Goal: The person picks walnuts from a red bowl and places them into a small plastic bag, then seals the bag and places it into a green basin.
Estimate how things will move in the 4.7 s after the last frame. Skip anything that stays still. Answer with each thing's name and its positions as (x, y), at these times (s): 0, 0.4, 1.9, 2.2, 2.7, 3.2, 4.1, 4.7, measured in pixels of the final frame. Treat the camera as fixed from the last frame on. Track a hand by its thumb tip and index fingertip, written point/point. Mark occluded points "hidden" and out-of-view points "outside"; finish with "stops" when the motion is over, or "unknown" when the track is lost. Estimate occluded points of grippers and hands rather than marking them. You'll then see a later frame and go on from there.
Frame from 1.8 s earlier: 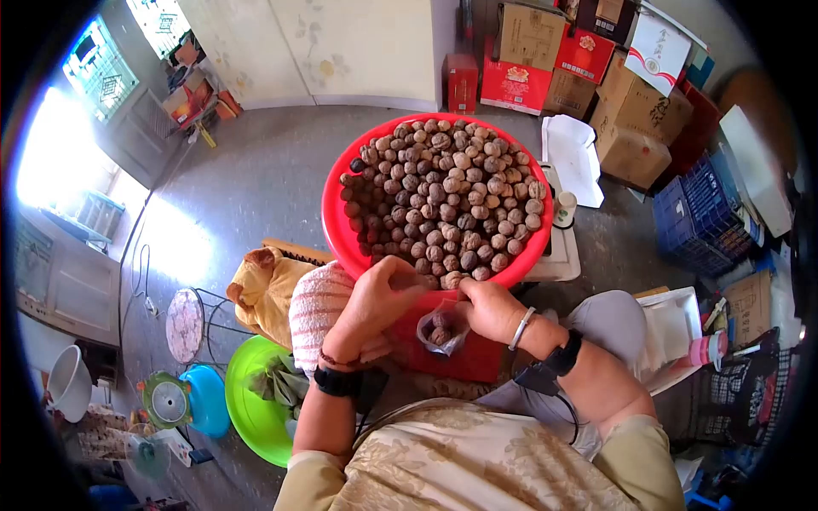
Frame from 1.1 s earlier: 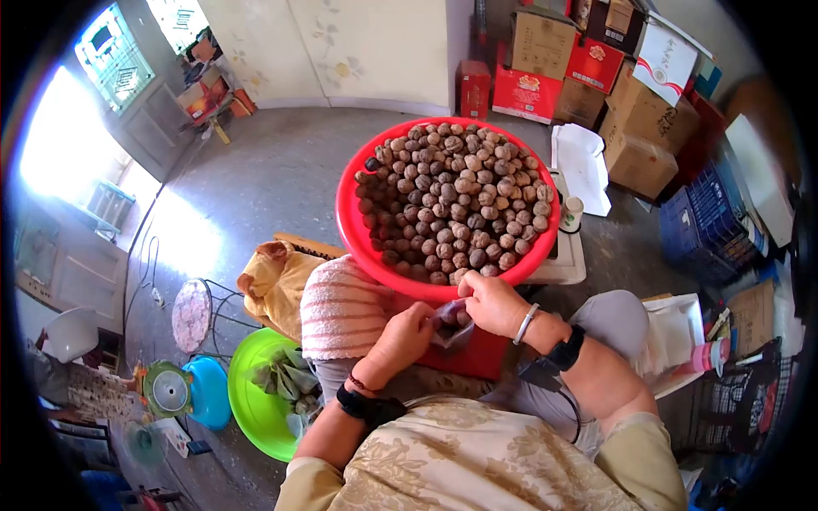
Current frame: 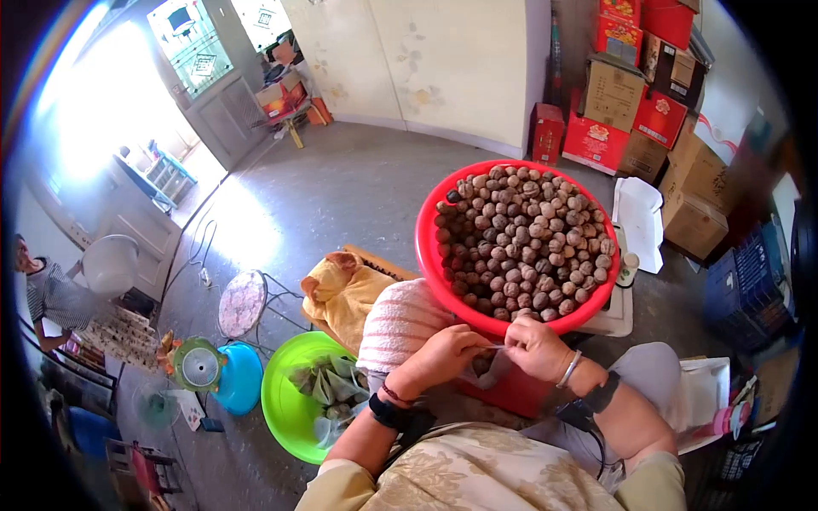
small plastic bag of walnuts: (484, 364) (491, 366) (493, 366) (487, 368) (294, 328) (284, 409) hidden hidden
left hand: (478, 349)/(487, 341) (479, 356)/(479, 349) (489, 358)/(490, 346) (485, 348)/(483, 345) (259, 321)/(268, 325) (265, 398)/(270, 403) (305, 384)/(309, 383) (391, 307)/(388, 291)
right hand: (509, 345)/(511, 343) (505, 342)/(508, 342) (502, 341)/(507, 341) (497, 340)/(502, 344) (487, 351)/(495, 347) (488, 380)/(492, 373) (493, 382)/(499, 376) (508, 386)/(512, 378)

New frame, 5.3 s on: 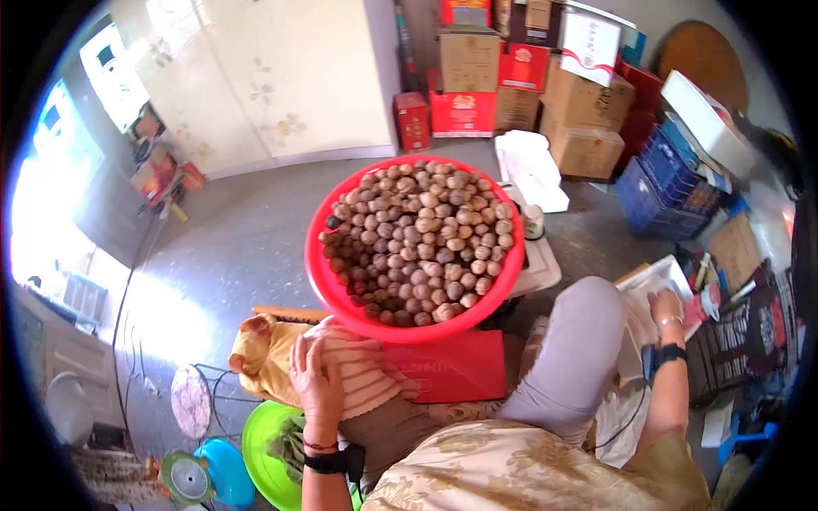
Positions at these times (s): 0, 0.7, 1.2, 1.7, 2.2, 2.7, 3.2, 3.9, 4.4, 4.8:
small translucent plastic bag: hidden (661, 277) (565, 258) (450, 366) (438, 370) (433, 364) (443, 377) (448, 369) (449, 368) (459, 375)
brown walnut: hidden hidden hidden hidden hidden hidden hidden hidden (439, 305) (450, 359)
left hand: (331, 357)/(320, 338) (334, 356)/(321, 338) (332, 355)/(321, 338) (400, 361)/(395, 352) (451, 380)/(432, 343) (406, 373)/(410, 353) (416, 369)/(416, 353) (443, 306)/(431, 305) (442, 303)/(434, 303) (446, 365)/(439, 351)
right hand: (651, 290)/(657, 293) (675, 277)/(674, 274) (586, 248)/(580, 251) (452, 362)/(452, 362) (444, 373)/(436, 373) (459, 360)/(460, 358) (443, 355)/(461, 360) (457, 348)/(466, 348) stops

